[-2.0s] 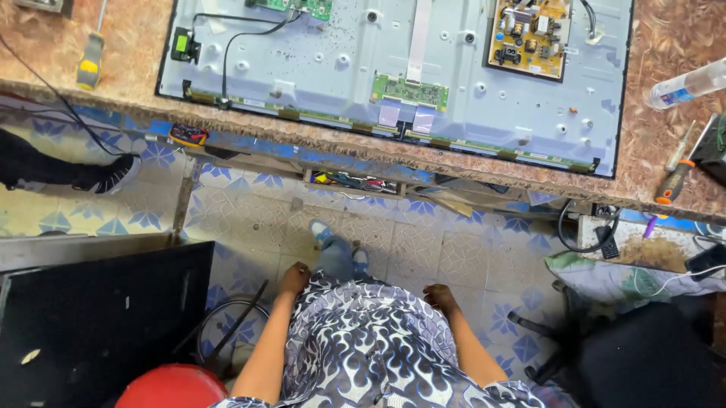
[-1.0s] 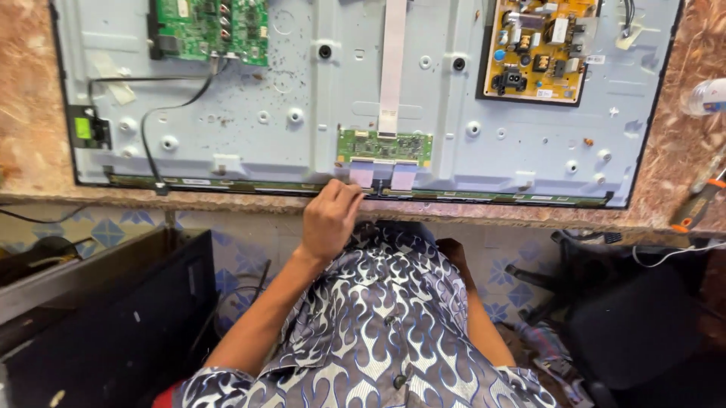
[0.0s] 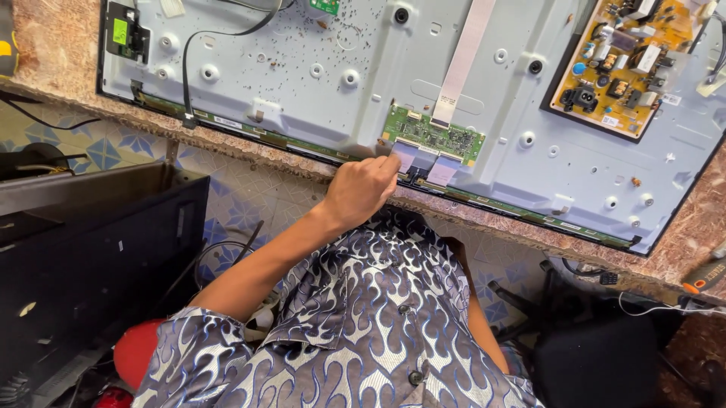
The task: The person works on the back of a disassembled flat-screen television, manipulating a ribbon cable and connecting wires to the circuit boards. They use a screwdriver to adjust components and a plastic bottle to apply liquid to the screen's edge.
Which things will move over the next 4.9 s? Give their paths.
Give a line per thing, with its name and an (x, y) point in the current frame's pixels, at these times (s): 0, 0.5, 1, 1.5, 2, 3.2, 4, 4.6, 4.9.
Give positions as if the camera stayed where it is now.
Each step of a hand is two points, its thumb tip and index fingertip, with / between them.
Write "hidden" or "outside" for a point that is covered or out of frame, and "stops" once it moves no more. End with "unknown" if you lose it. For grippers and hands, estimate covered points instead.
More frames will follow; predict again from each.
left hand: (392, 176)/(390, 173) (390, 172)/(390, 167) (382, 176)/(397, 158) (378, 172)/(394, 155) (379, 170)/(395, 153) (381, 176)/(381, 158) (386, 185)/(388, 156) (375, 179)/(383, 159) (377, 178)/(385, 161)
right hand: (429, 229)/(428, 225) (432, 230)/(432, 228) (432, 233)/(433, 234) (402, 179)/(406, 171) (400, 175)/(407, 171) (401, 189)/(408, 176) (402, 203)/(414, 163) (403, 199)/(407, 165) (407, 201)/(406, 165)

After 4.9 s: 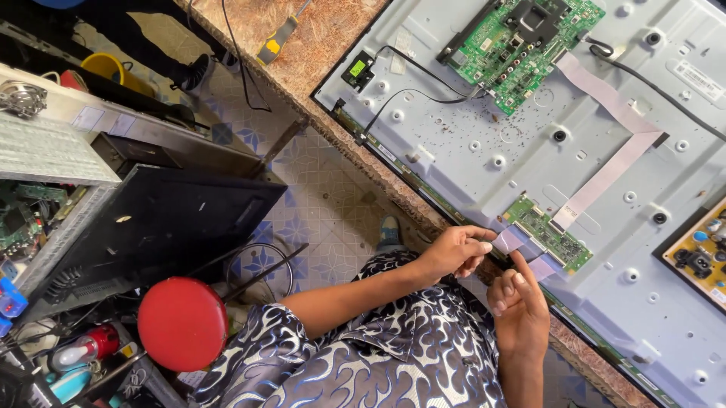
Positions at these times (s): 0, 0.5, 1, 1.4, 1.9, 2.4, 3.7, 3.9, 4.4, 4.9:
left hand: (491, 248)/(497, 238) (490, 244)/(496, 239) (490, 243)/(496, 231) (514, 266)/(514, 262) (523, 271)/(526, 266) (516, 270)/(525, 266) (524, 278)/(533, 256) (524, 280)/(532, 259) (523, 276)/(534, 259) (538, 277)/(539, 285)
right hand: (513, 278)/(515, 250) (515, 282)/(513, 253) (515, 280)/(515, 268) (528, 276)/(535, 280) (526, 280)/(538, 279) (525, 275)/(534, 276) (531, 288)/(550, 275) (526, 290)/(546, 275) (524, 291)/(541, 273) (528, 301)/(532, 295)

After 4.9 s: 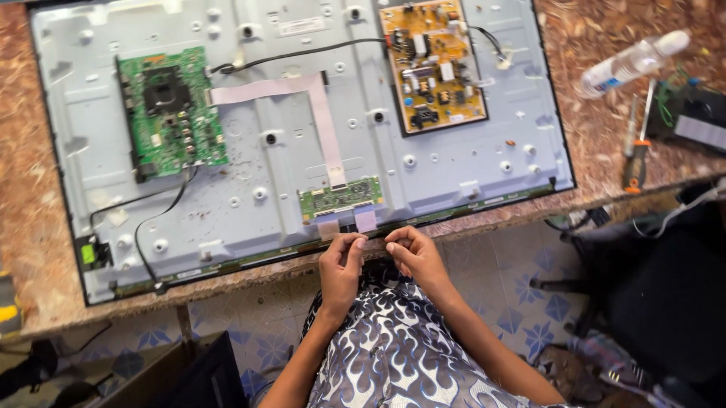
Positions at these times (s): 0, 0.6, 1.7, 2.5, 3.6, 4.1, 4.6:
left hand: (359, 238)/(367, 240) (399, 259)/(394, 277) (397, 255)/(394, 271) (397, 257)/(394, 273) (398, 255)/(396, 270) (396, 258)/(395, 272) (391, 259)/(388, 271)
right hand: (389, 245)/(388, 237) (393, 259)/(408, 272) (396, 258)/(402, 266) (569, 197)/(575, 185) (501, 210)/(492, 202) (500, 208)/(490, 201) (437, 225)/(428, 219)

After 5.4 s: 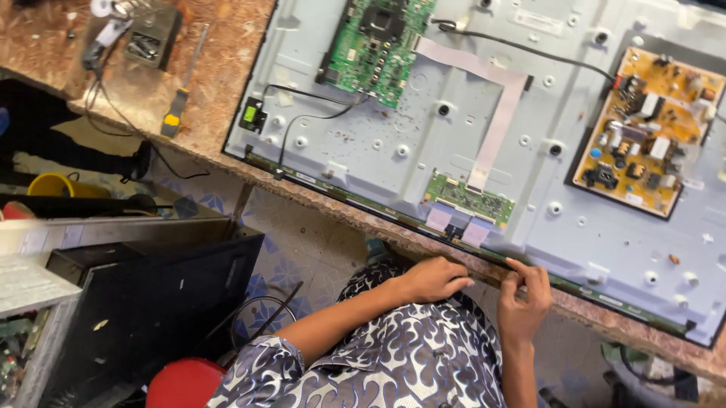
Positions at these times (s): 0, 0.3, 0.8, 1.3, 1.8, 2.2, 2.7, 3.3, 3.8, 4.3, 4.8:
thin black cable with small end module: (302, 116) (302, 116) (302, 116) (302, 116) (302, 116) (305, 121) (315, 121) stops
left hand: (473, 282)/(457, 289) (471, 285)/(453, 288) (438, 266)/(426, 272) (361, 249)/(357, 259) (348, 228)/(348, 236) (285, 186)/(273, 184) (288, 187)/(281, 188) (289, 185)/(283, 185) (289, 185)/(282, 182) (287, 184)/(279, 182) (294, 182)/(280, 188)
right hand: (516, 274)/(508, 260) (515, 279)/(508, 256) (480, 245)/(472, 234) (391, 237)/(384, 234) (382, 235)/(378, 233) (361, 238)/(358, 235) (337, 213)/(336, 213) (346, 218)/(348, 220) (341, 222)/(342, 220) stops

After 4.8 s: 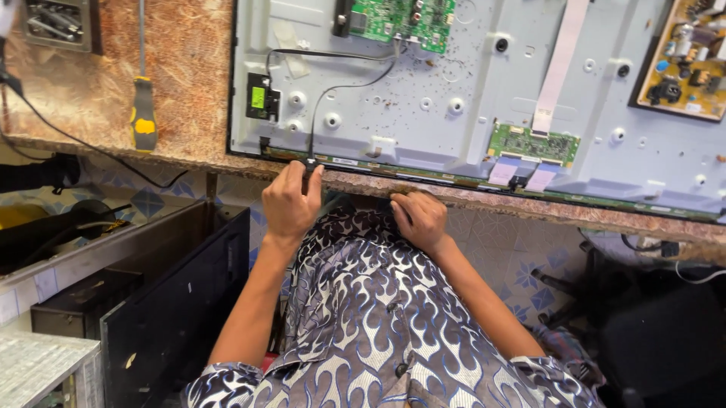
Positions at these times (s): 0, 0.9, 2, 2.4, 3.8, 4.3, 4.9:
thin black cable with small end module: (334, 87) (337, 88) (339, 90) (336, 90) (332, 82) (336, 37) (337, 23)
left hand: (325, 170)/(309, 180) (325, 170)/(311, 187) (326, 171)/(304, 178) (326, 165)/(303, 173) (276, 156)/(287, 158) (326, 127)/(309, 129) (327, 110)/(305, 116)

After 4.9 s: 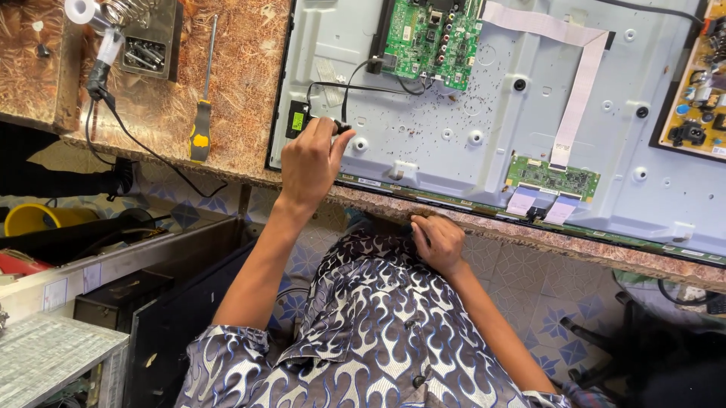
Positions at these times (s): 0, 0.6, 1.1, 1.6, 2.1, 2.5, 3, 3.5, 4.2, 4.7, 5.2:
thin black cable with small end module: (370, 61) (359, 112) stops
left hand: (355, 133)/(335, 138) (327, 129)/(322, 107) (267, 160)/(260, 146) (285, 170)/(287, 160) (293, 170)/(292, 162) (294, 169)/(293, 161) (299, 170)/(296, 161) (295, 170)/(294, 161) (292, 170)/(291, 163) (293, 170)/(291, 164) (292, 176)/(289, 171)
right hand: (412, 224)/(410, 221) (409, 225)/(409, 221) (410, 224)/(409, 219) (412, 224)/(409, 219) (410, 220)/(408, 216) (398, 210)/(393, 208) (341, 181)/(338, 171) (336, 179)/(334, 174) (327, 182)/(329, 172) stops

